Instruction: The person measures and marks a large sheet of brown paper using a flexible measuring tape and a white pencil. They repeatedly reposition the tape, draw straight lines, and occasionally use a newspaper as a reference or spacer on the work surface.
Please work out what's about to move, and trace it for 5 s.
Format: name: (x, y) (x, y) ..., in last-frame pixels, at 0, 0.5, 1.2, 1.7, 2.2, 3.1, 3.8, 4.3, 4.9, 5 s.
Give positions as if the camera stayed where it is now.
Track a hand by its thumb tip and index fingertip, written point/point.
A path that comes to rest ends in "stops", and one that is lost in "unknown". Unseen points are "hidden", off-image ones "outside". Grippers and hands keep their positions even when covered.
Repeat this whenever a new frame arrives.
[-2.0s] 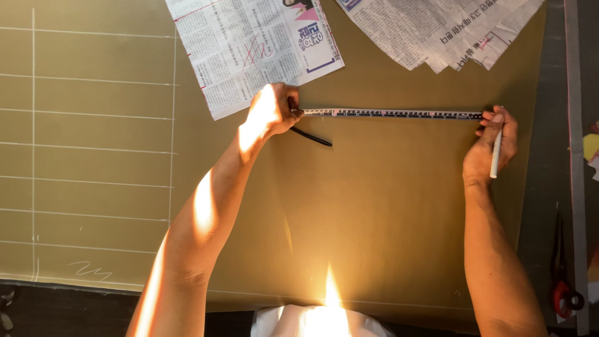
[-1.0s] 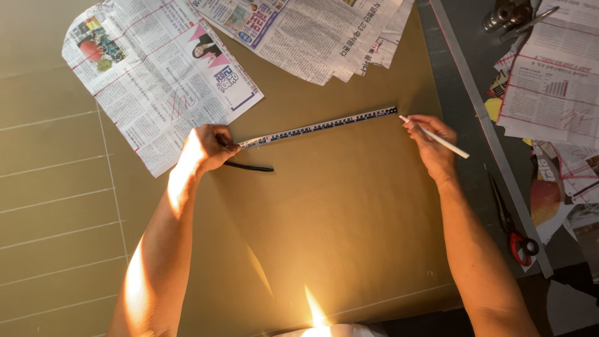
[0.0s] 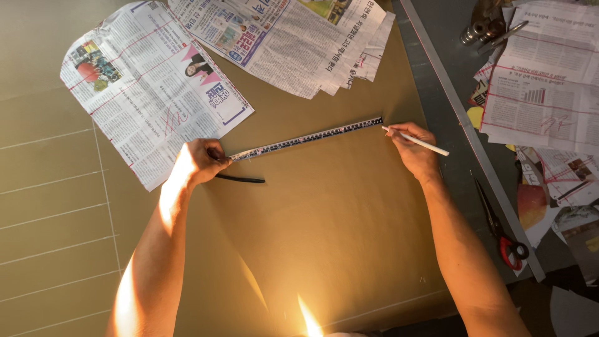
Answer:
tape measure with black strap: (299, 140) (297, 138) (301, 139) (257, 126) (245, 132) (348, 122) (273, 162) stops
white pencil: (416, 140) (416, 139) (410, 149) (410, 146) (412, 138) (396, 203) (378, 216) stops
rounded newspaper pattern with red lines and a portrait photo: (153, 92) (153, 92) (153, 92) (153, 92) (161, 107) (293, 183) (280, 177) stops
left hand: (228, 163)/(220, 162) (228, 161)/(220, 160) (229, 161)/(222, 160) (211, 158)/(204, 155) (206, 191)/(198, 194) (343, 204)/(345, 210) (289, 225)/(290, 231) stops
right hand: (391, 132)/(390, 129) (391, 132)/(390, 129) (396, 128)/(399, 121) (405, 126)/(407, 115) (407, 120)/(406, 111) (384, 192)/(379, 182) (367, 210)/(362, 202) stops

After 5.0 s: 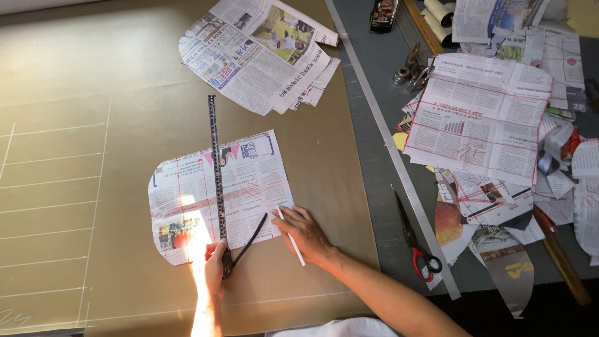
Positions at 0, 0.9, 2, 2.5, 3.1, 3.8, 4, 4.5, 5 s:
tape measure with black strap: (219, 185) (224, 186) (225, 185) (207, 189) (299, 226) (308, 227) stops
white pencil: (291, 237) (291, 237) (290, 236) (349, 222) (394, 213) (396, 210) (395, 213) (399, 212) (356, 251)
rounded newspaper pattern with red lines and a portrait photo: (221, 196) (221, 196) (221, 196) (271, 187) (292, 184) stops
left hand: (223, 241)/(225, 247) (225, 242)/(226, 248) (226, 240)/(227, 245) (195, 253)/(191, 261) (236, 254)/(237, 248) (244, 259)/(246, 252) (246, 258)/(246, 252) (246, 257)/(247, 252) (250, 261)/(251, 255)
right hand: (284, 231)/(276, 222) (284, 231)/(277, 222) (282, 229)/(274, 220) (336, 215)/(330, 207) (380, 201)/(376, 192) (381, 199)/(378, 191) (380, 199)/(377, 191) (383, 200)/(380, 193) (350, 239)/(341, 227)

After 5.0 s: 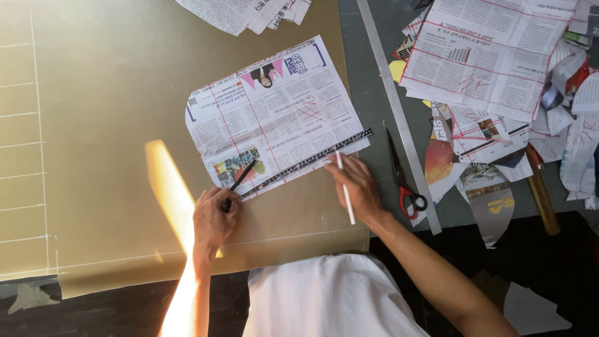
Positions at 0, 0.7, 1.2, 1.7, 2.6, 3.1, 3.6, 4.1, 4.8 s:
tape measure with black strap: (299, 166) (306, 167) (306, 165) (308, 166) (313, 165) (322, 160) (350, 143) (172, 194) (83, 278)
white pencil: (345, 187) (344, 186) (347, 182) (354, 180) (355, 179) (352, 177) (355, 177) (361, 173) (272, 191)
left hand: (235, 202)/(235, 197) (240, 203)/(241, 198) (243, 201)/(242, 196) (244, 202)/(243, 198) (248, 202)/(248, 198) (268, 191)/(266, 184) (330, 155)/(326, 155) (173, 216)/(171, 216) (86, 303)/(83, 304)
right hand: (339, 175)/(330, 164) (338, 177)/(330, 162) (341, 174)/(337, 157) (349, 170)/(345, 152) (352, 170)/(349, 151) (353, 169)/(349, 149) (356, 169)/(352, 146) (354, 165)/(352, 147) (258, 178)/(240, 169)

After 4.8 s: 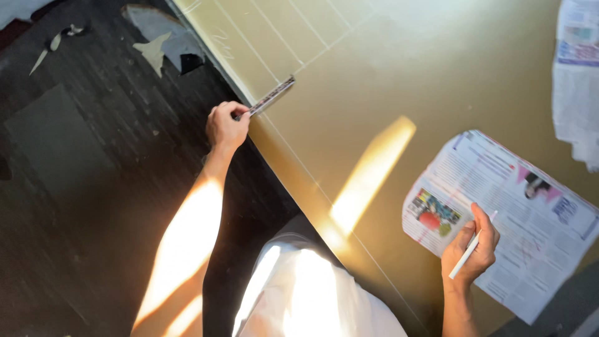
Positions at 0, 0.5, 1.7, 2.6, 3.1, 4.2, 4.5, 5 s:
tape measure with black strap: (266, 99) (258, 94) (258, 94) (261, 93) (267, 101) (417, 267) (411, 270) (426, 282)
white pencil: (472, 246) (396, 154) (316, 78) (317, 76) (556, 239) outside outside (486, 286)
rounded newspaper pattern with red lines and a portrait photo: (501, 223) (501, 223) (501, 223) (501, 223) (516, 207) (524, 203) (529, 251) (529, 251)
left hand: (247, 114)/(245, 113) (239, 111)/(237, 110) (240, 114)/(238, 112) (242, 112)/(239, 110) (249, 118)/(246, 116) (399, 286)/(395, 285) (394, 284)/(389, 282) (400, 294)/(395, 293)
right hand: (470, 224)/(476, 207) (382, 132)/(382, 120) (294, 77)/(292, 73) (290, 75)/(291, 72) (542, 216)/(568, 212) (582, 192)/outside outside (459, 274)/(466, 263)

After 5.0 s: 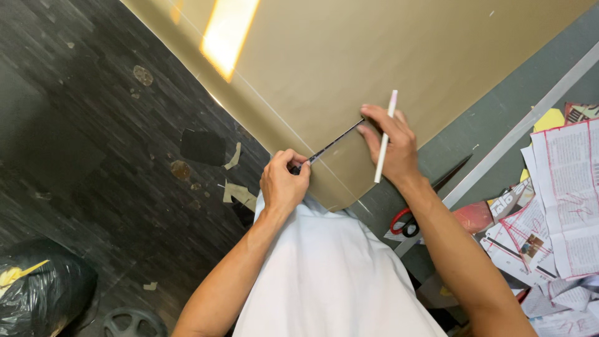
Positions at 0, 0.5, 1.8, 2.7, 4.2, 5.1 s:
tape measure with black strap: (329, 146) (329, 150) (330, 149) (332, 157) (333, 168) outside
white pencil: (386, 137) (384, 129) (416, 144) (408, 151) (445, 154) (451, 166)
left hand: (308, 165)/(303, 165) (311, 167)/(304, 169) (311, 167)/(306, 167) (310, 173)/(307, 172) (314, 180)/(311, 177) outside
right hand: (361, 130)/(365, 114) (356, 123)/(363, 107) (382, 136)/(379, 125) (379, 141)/(377, 137) (438, 132)/(442, 120) (459, 147)/(472, 134)

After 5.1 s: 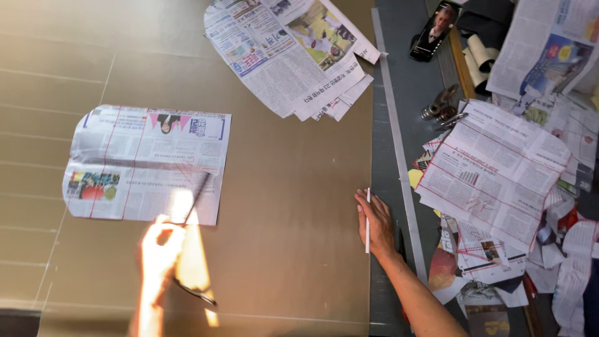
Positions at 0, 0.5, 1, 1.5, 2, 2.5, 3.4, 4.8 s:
tape measure with black strap: (189, 212) (222, 198) (208, 235) (221, 272) (230, 203) (233, 198) (54, 238) (61, 231)
white pencil: (368, 220) (360, 218) (344, 216) (267, 254) (291, 168) (320, 182) (326, 193) (145, 209)
rounded newspaper pattern with red lines and a portrait photo: (148, 165) (186, 163) (206, 164) stops
left hand: (178, 231)/(172, 227) (214, 213)/(209, 210) (193, 250)/(187, 249) (209, 282)/(202, 278) (192, 245)/(184, 244) (193, 244)/(185, 245) (30, 301)/(25, 308) (51, 293)/(44, 302)
right hand: (360, 206)/(358, 194) (352, 204)/(350, 193) (332, 203)/(333, 189) (253, 255)/(243, 250) (280, 164)/(275, 157) (313, 175)/(309, 167) (319, 187)/(311, 181) (130, 205)/(121, 211)

